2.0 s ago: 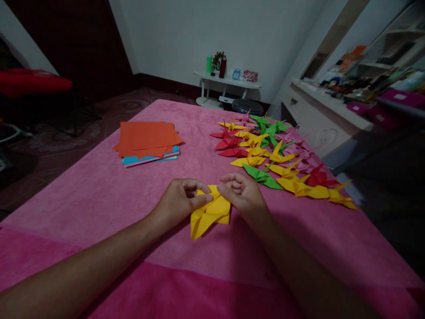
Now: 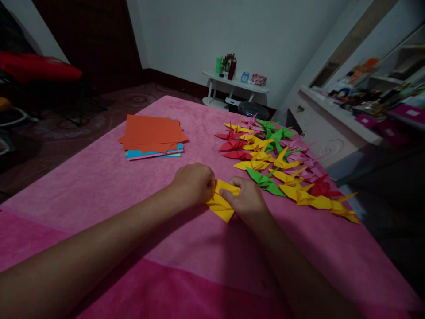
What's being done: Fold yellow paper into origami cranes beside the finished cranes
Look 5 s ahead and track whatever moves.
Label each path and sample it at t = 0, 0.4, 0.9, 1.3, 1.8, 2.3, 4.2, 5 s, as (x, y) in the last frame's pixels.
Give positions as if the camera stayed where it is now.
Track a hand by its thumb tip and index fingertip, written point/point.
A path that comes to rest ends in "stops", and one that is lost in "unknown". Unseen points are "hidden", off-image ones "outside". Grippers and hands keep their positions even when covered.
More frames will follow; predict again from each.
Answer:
partly folded yellow origami paper: (222, 200) (221, 201) (220, 203) (222, 193) (221, 196) (223, 198) (221, 197) (232, 178)
left hand: (208, 189)/(211, 190) (210, 191)/(215, 193) (211, 194)/(215, 200) (213, 195)/(226, 182) (217, 188)/(224, 183) (218, 188)/(222, 191) (216, 186)/(216, 188) (233, 174)/(213, 149)
right hand: (222, 189)/(227, 194) (222, 192)/(221, 184) (220, 196)/(220, 186) (224, 186)/(228, 175) (223, 185)/(226, 178) (225, 188)/(225, 185) (222, 191)/(229, 197) (235, 176)/(233, 177)

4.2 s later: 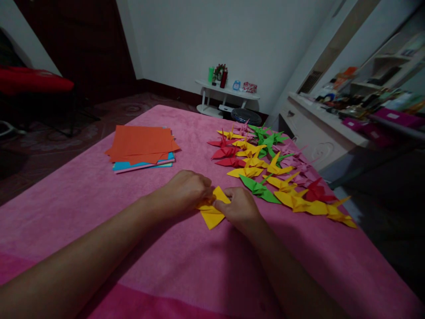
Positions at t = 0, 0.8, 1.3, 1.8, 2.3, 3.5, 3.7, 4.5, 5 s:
partly folded yellow origami paper: (214, 208) (224, 187) (216, 190) (214, 195) (210, 199) (208, 202) (207, 203) (205, 207) (204, 208)
left hand: (208, 197)/(208, 198) (224, 184)/(204, 158) (216, 185)/(210, 167) (215, 189)/(215, 175) (220, 195)/(217, 191) (220, 199)/(216, 193) (218, 197)/(215, 190) (216, 203)/(215, 197) (218, 203)/(214, 197)
right hand: (215, 201)/(223, 208) (227, 185)/(226, 186) (218, 189)/(218, 191) (219, 189)/(220, 196) (215, 194)/(217, 202) (221, 192)/(223, 208) (219, 193)/(218, 207) (220, 196)/(223, 212) (220, 195)/(220, 212)

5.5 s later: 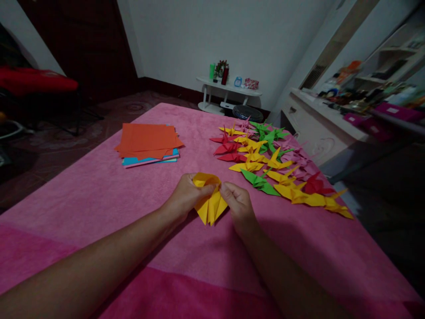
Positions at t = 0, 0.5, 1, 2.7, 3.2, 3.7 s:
left hand: (221, 187)/(217, 186) (212, 186)/(214, 186) (222, 187)/(218, 186) (219, 191)/(216, 189) (219, 194)/(216, 189) (216, 192)/(216, 190)

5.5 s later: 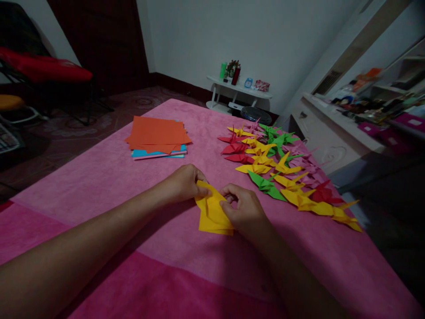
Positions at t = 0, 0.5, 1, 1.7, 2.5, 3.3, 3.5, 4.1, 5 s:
left hand: (210, 195)/(209, 194) (203, 188)/(205, 189) (199, 185)/(199, 188) (199, 185)/(196, 193) (205, 186)/(197, 198) (198, 185)/(192, 196) (196, 189)/(192, 199) (205, 185)/(194, 195) (198, 186)/(190, 193)
right hand: (223, 202)/(218, 199) (215, 199)/(213, 199) (213, 192)/(201, 186) (214, 194)/(199, 182) (211, 188)/(203, 182) (221, 195)/(215, 187) (223, 191)/(217, 192) (212, 188)/(216, 194) (218, 191)/(216, 195)

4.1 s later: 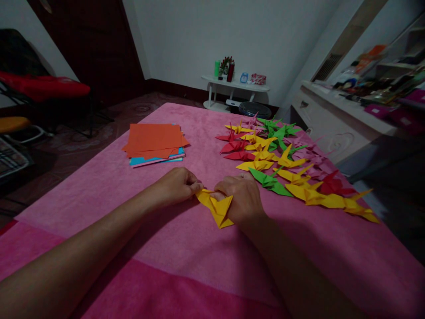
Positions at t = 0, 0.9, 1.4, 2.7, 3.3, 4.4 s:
partly folded yellow origami paper: (218, 206) (217, 205) (218, 206) (224, 199) (223, 200) (228, 198)
left hand: (205, 187)/(195, 199) (198, 188)/(191, 196) (206, 187)/(194, 194) (213, 190)/(206, 194) (214, 186)/(207, 193) (225, 190)/(219, 188)
right hand: (213, 189)/(217, 195) (219, 192)/(218, 196) (219, 193)/(219, 194) (229, 191)/(230, 193) (225, 196)/(224, 192) (231, 192)/(230, 183)

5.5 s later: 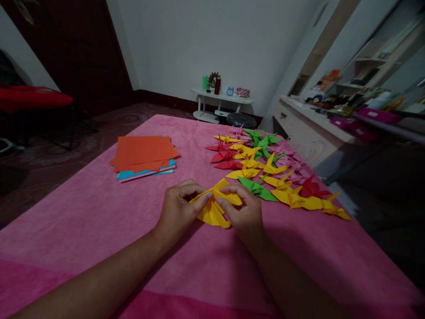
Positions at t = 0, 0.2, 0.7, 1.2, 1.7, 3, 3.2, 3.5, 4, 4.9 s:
partly folded yellow origami paper: (215, 204) (216, 204) (218, 205) (208, 197) (205, 205) (212, 209) (212, 207) (210, 207) (214, 212) (207, 212)
left hand: (210, 193)/(211, 201) (211, 194)/(211, 194) (213, 192)/(216, 190) (210, 187)/(205, 187) (214, 193)/(207, 197) (214, 199)/(208, 200) (214, 198)/(209, 200) (217, 196)/(211, 199) (214, 196)/(211, 203) (202, 202)/(199, 206)
right hand: (219, 198)/(222, 194) (220, 194)/(222, 198) (222, 196)/(222, 201) (224, 193)/(225, 183) (225, 193)/(225, 189) (233, 186)/(230, 182) (224, 193)/(225, 187) (229, 191)/(226, 186) (230, 190)/(230, 190) (222, 201)/(215, 200)

